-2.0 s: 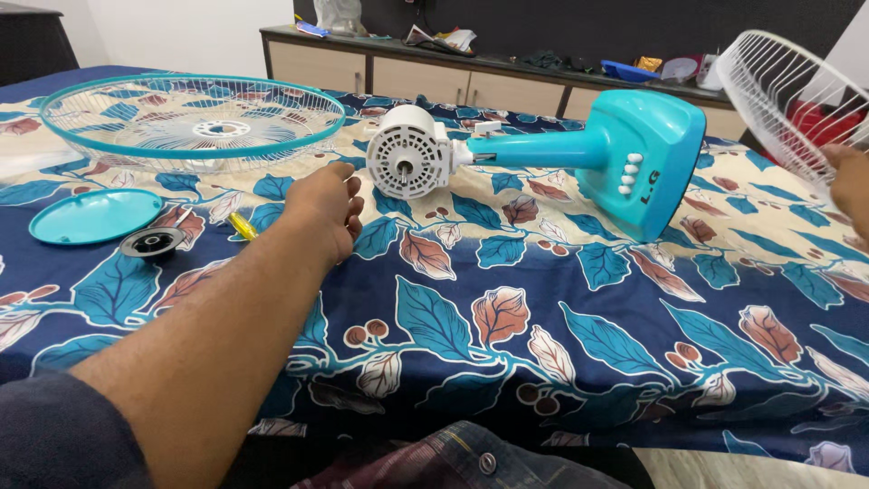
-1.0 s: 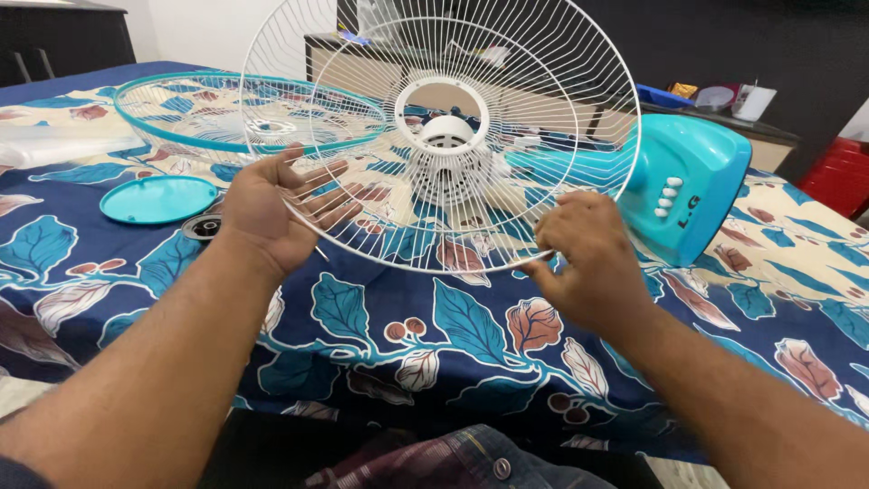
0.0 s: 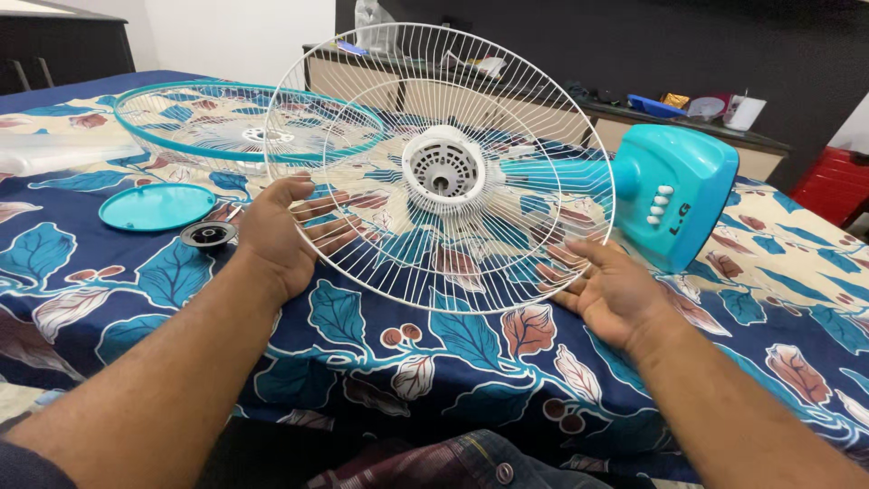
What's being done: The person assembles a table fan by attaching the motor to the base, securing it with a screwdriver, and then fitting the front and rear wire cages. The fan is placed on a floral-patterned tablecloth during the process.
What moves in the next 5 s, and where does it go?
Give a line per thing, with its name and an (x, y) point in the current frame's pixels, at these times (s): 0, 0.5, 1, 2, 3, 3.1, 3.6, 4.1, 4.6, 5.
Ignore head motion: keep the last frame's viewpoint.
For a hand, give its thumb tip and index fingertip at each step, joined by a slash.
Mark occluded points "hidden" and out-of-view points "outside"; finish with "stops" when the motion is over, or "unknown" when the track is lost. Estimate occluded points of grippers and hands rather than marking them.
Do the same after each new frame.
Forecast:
white wire fan cage: (441, 168) (440, 174) (451, 180) (734, 51) (789, 280) stops
teal-rimmed wire fan cage: (251, 126) (251, 126) (251, 126) (251, 126) (251, 126) (257, 130) (262, 119) (374, 82) (456, 162) (442, 177)
white plastic lock nut: hidden hidden hidden hidden hidden hidden hidden (319, 144) (461, 243) (455, 256)
left hand: (301, 183)/(310, 179) (240, 152)/(314, 177) (204, 120)/(294, 166) (343, 127)/(345, 137) (220, 121)/(225, 141) (204, 130)/(210, 148) (181, 146)/(192, 161) (311, 175)/(324, 184) (376, 180)/(283, 129) (456, 276)/(451, 241)
right hand: (574, 240)/(560, 232) (574, 255)/(537, 236) (614, 249)/(563, 224) (801, 120)/(742, 123) (705, 247)/(707, 250) (659, 246)/(651, 249) (601, 245)/(596, 246) (559, 179)/(499, 202) (569, 255)/(535, 221) (563, 257)/(525, 226)

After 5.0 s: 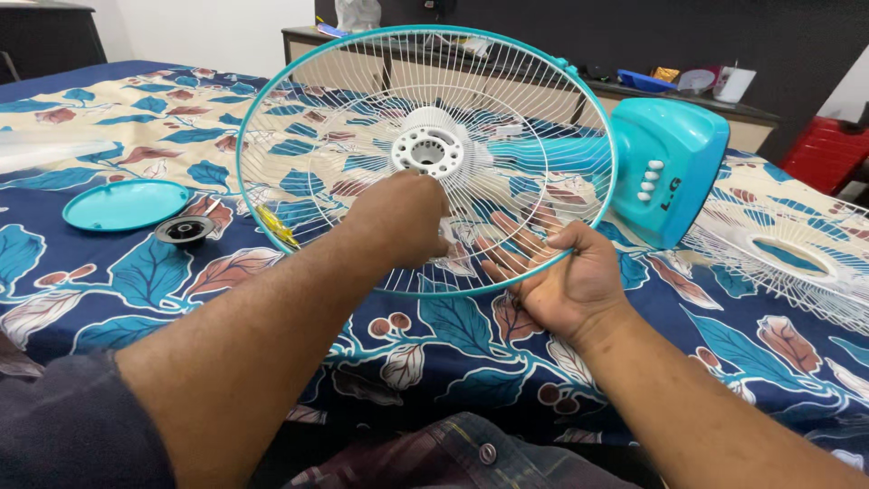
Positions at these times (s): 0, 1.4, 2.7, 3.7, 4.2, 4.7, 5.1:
teal-rimmed wire fan cage: (428, 155) (411, 148) (407, 109) (381, 65) (414, 92) (402, 114) (407, 113)
teal fan base with white motor: (570, 155) (570, 155) (566, 142) (556, 134) (566, 138) stops
white plastic lock nut: (443, 236) (71, 218) (71, 218) (71, 218) (71, 218) (71, 218) hidden
left hand: (446, 256)/(440, 222) (265, 162)/(283, 183) (253, 182)/(273, 162) (287, 178)/(299, 163) (361, 187)/(370, 194) (411, 169)/(362, 122) (408, 116)/(402, 115)
right hand: (553, 234)/(514, 204) (565, 236)/(514, 204) (654, 151)/(710, 144) (664, 100)/(726, 93) (670, 106)/(735, 92) (671, 115)/(738, 99) (673, 128)/(740, 114)

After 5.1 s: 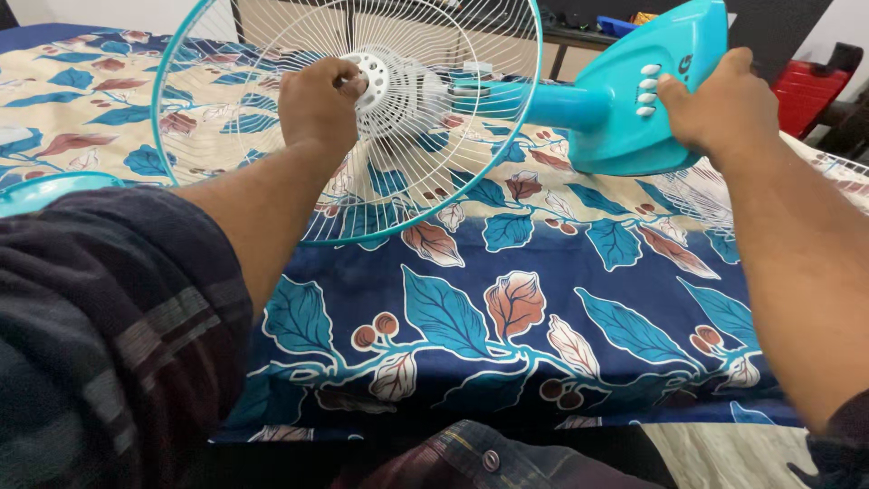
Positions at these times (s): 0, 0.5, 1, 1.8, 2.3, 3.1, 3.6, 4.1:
teal-rimmed wire fan cage: (353, 84) (388, 58) (405, 63) (409, 82) (417, 39) (422, 32) stops
teal fan base with white motor: (550, 105) (540, 80) (562, 90) (568, 102) (540, 79) stops
left hand: (361, 85)/(355, 83) (384, 13)/(373, 21) (399, 19)/(384, 36) (428, 40)/(409, 57) (413, 39)/(422, 7) outside/(270, 36) outside/(271, 48) outside/(272, 46)
right hand: (663, 87)/(737, 67) (566, 66)/(575, 60) (543, 146)/(553, 124) (560, 154)/(557, 147) (566, 84)/(559, 100) (592, 44)/(551, 73) (591, 22)/(627, 32) (564, 43)/(578, 49)

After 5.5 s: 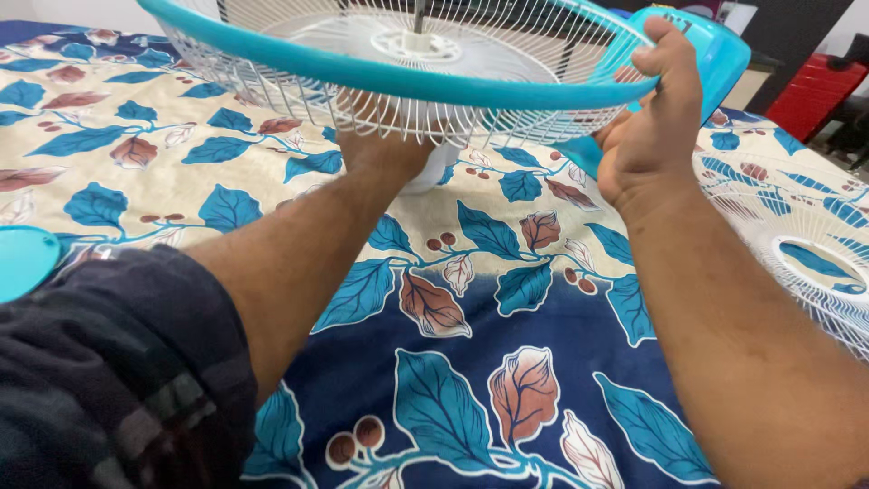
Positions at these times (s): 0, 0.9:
teal-rimmed wire fan cage: (414, 52) (376, 71)
teal fan base with white motor: (563, 122) (544, 138)
left hand: (454, 120)/(401, 73) (185, 263)/(194, 219)
right hand: (651, 57)/(643, 20) (654, 171)/(591, 187)

